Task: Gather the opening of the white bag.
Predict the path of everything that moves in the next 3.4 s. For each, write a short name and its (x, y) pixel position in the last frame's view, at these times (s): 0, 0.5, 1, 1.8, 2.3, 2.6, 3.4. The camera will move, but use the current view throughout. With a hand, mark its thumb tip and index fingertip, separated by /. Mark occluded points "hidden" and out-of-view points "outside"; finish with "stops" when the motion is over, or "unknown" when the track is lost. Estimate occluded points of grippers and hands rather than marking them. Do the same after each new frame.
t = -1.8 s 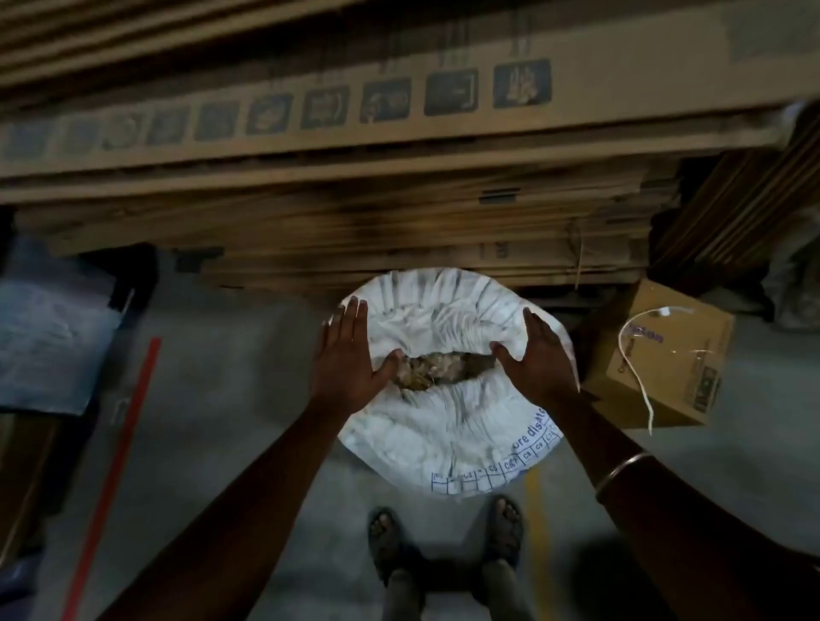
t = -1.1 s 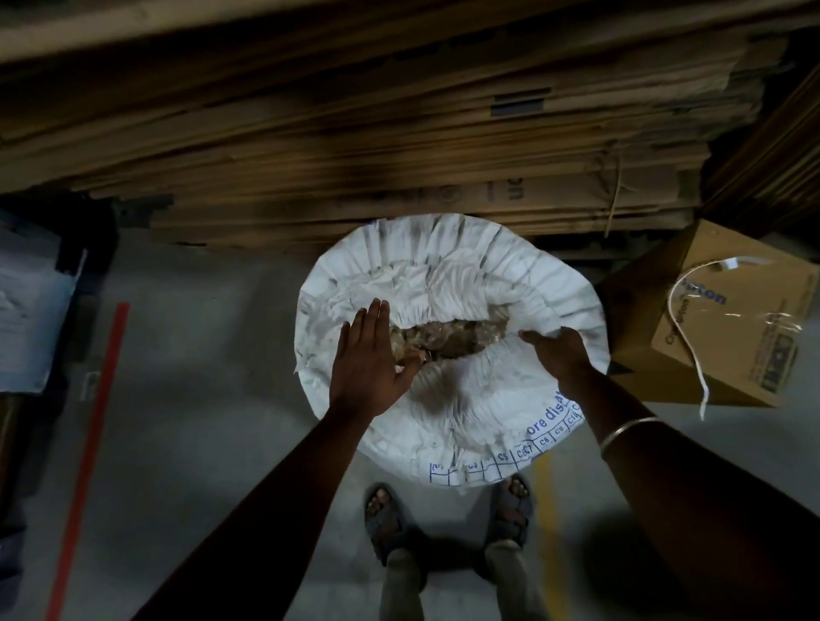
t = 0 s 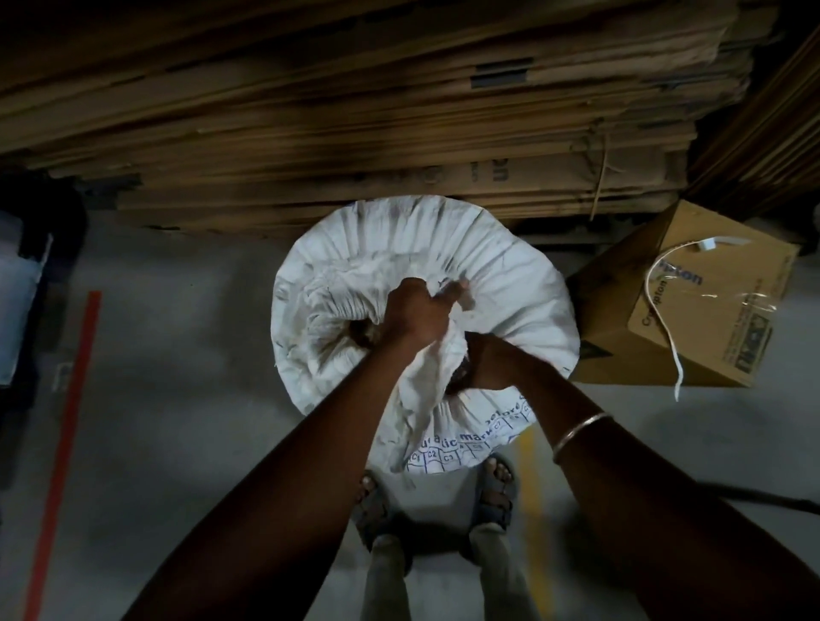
left hand: (463, 277)/(437, 304) (436, 379)/(418, 352) (446, 266)/(451, 298) (409, 319)/(399, 312) (456, 337)/(450, 341) (439, 377)/(418, 333) (458, 331)/(434, 328)
right hand: (439, 385)/(448, 357) (467, 338)/(452, 327) (414, 384)/(437, 337) (426, 344)/(438, 328) (427, 372)/(430, 356) (437, 374)/(435, 346) (412, 374)/(412, 358)

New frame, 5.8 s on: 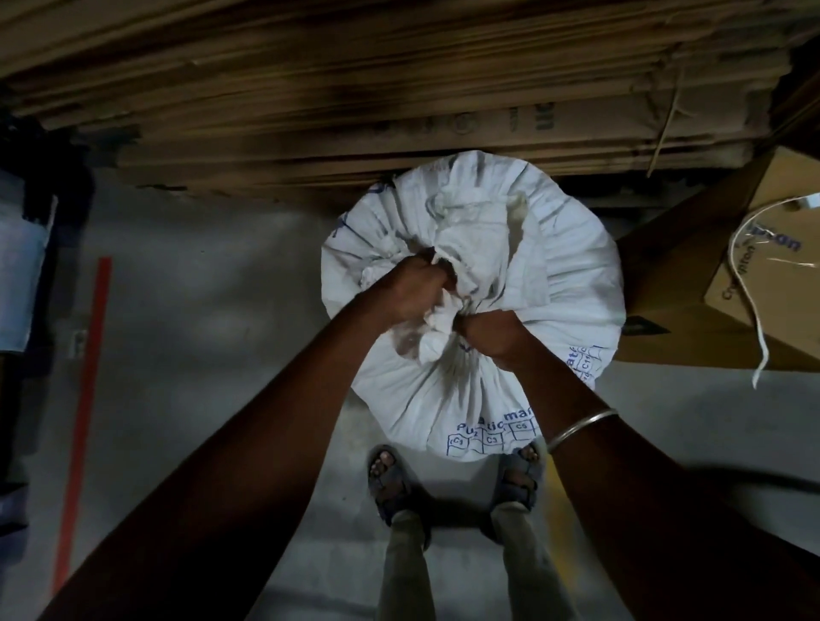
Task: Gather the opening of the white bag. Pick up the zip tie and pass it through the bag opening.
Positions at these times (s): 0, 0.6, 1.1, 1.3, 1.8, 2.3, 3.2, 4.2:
white woven sack with blue writing: (470, 305) (473, 308) (473, 309) (477, 309) (475, 309) (480, 309) (501, 311) (503, 310)
left hand: (444, 278)/(455, 279) (413, 273)/(401, 285) (527, 223)/(500, 213) (543, 204)/(508, 200) (492, 359)/(468, 279) (489, 303)/(468, 287) (526, 293)/(493, 269) (543, 297)/(487, 311)

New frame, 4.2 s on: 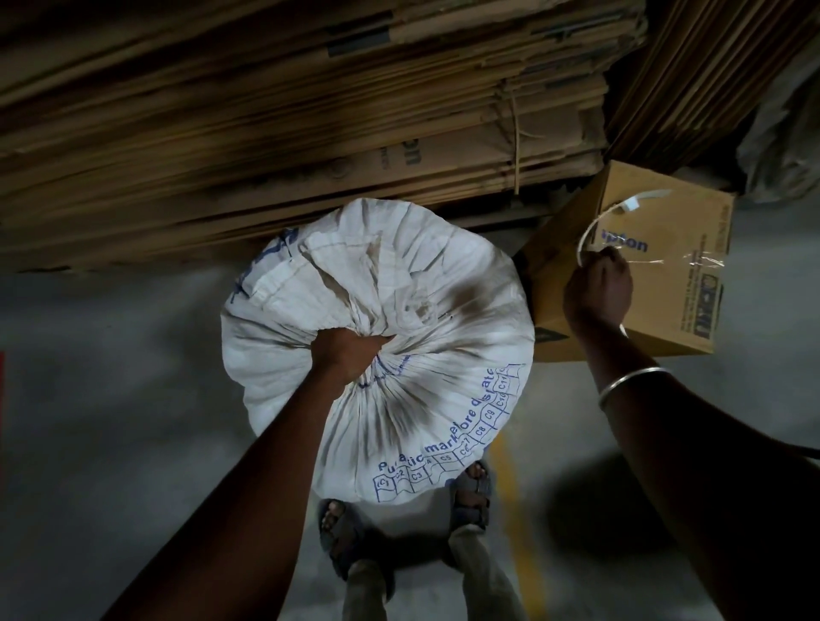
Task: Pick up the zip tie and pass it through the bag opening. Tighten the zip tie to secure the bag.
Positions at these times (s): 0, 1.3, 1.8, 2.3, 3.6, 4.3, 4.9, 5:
white woven sack with blue writing: (378, 348) hidden hidden (357, 363) (343, 366) stops
white zip tie: (579, 253) hidden hidden hidden (363, 423) (377, 406) (368, 433) (368, 431)

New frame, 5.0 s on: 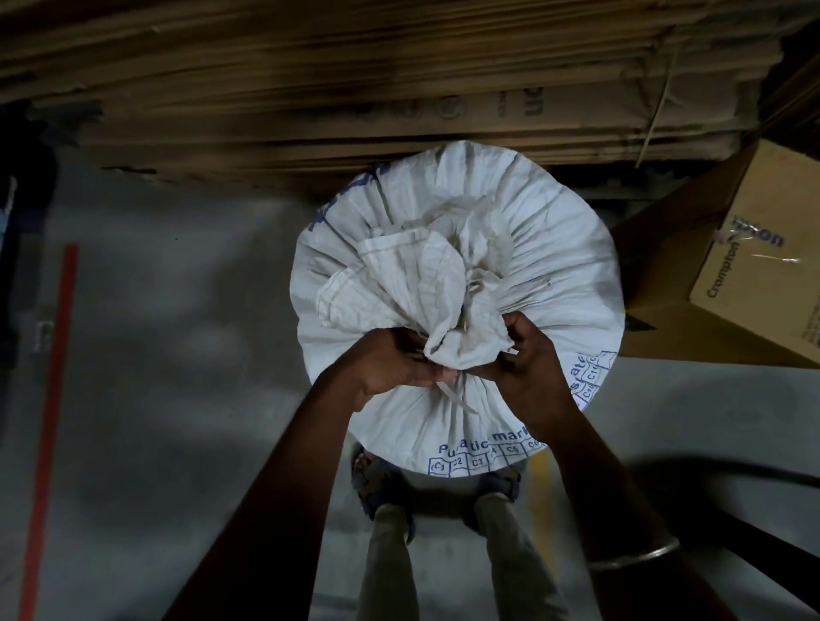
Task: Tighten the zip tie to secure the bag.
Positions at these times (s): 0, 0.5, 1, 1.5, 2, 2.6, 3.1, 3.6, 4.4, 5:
white zip tie: (454, 385) (455, 369) (452, 375) (451, 381) (455, 373) (460, 353) (449, 353) (468, 346) (464, 354) (459, 350)
left hand: (450, 377)/(452, 351) (456, 385)/(466, 354) (455, 393)/(461, 359) (452, 388)/(456, 361) (447, 369)/(457, 350) (457, 363)/(441, 339) (430, 353)/(434, 348) (433, 339)/(434, 341) (490, 402)/(476, 388) (466, 370)/(474, 357)
right hand: (466, 365)/(483, 334) (469, 363)/(484, 325) (473, 368)/(488, 326) (474, 371)/(489, 330) (470, 375)/(480, 331) (472, 357)/(479, 339) (463, 354)/(458, 348) (478, 352)/(497, 364) (479, 360)/(496, 387) (476, 363)/(476, 361)

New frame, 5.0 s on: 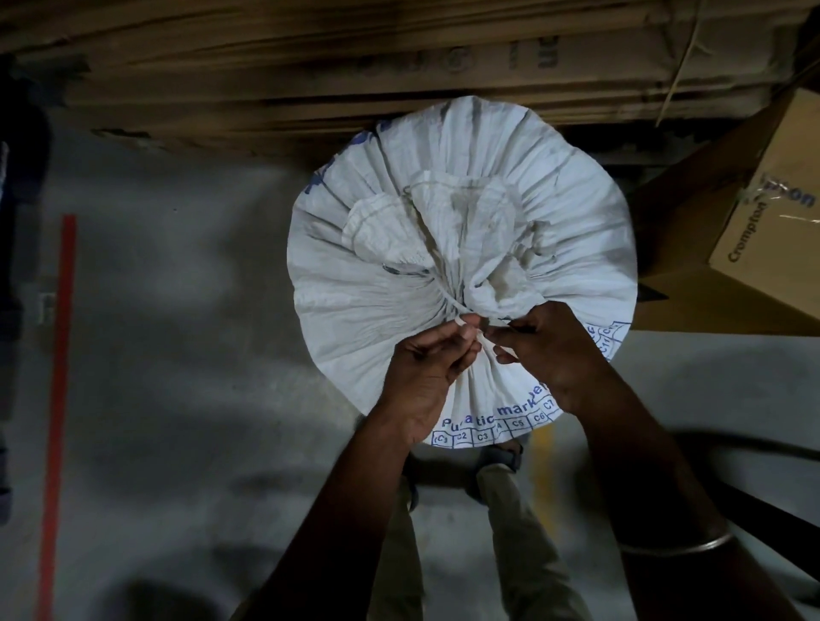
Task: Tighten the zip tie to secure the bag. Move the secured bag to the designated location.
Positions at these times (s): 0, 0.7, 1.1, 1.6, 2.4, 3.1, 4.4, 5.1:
white zip tie: (464, 314) (469, 313) (472, 312) (474, 315) (472, 313) (475, 328) (445, 342) (453, 359)
left hand: (470, 334)/(479, 320) (476, 329)/(483, 313) (479, 328)/(475, 321) (485, 327)/(481, 339) (489, 330)/(476, 326) (502, 291)/(452, 288) (422, 244)/(424, 240) (480, 303)/(451, 224)
right hand: (481, 328)/(481, 326) (491, 334)/(482, 323) (495, 338)/(488, 329) (491, 340)/(491, 342) (492, 347)/(485, 329) (480, 353)/(475, 327) (410, 309)/(431, 269) (456, 245)/(445, 237)

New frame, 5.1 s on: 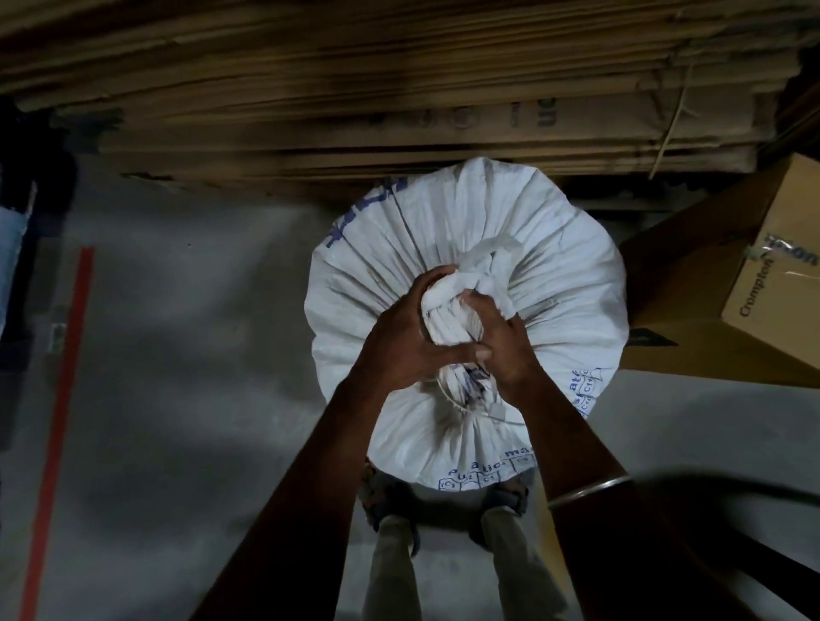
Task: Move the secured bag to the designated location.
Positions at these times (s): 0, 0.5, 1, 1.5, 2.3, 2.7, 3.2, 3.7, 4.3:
white woven sack with blue writing: (465, 323) (466, 319) (422, 402) (221, 503) outside outside outside outside outside
white zip tie: (461, 406) (466, 416) (422, 425) (195, 559) outside outside outside outside outside
left hand: (487, 353)/(460, 276) (461, 304)/(448, 301) (389, 285)/(392, 273) (97, 389)/(125, 357) outside outside outside outside outside
right hand: (464, 295)/(454, 287) (457, 291)/(447, 289) (381, 259)/(381, 269) (97, 370)/(113, 374) outside outside outside outside outside

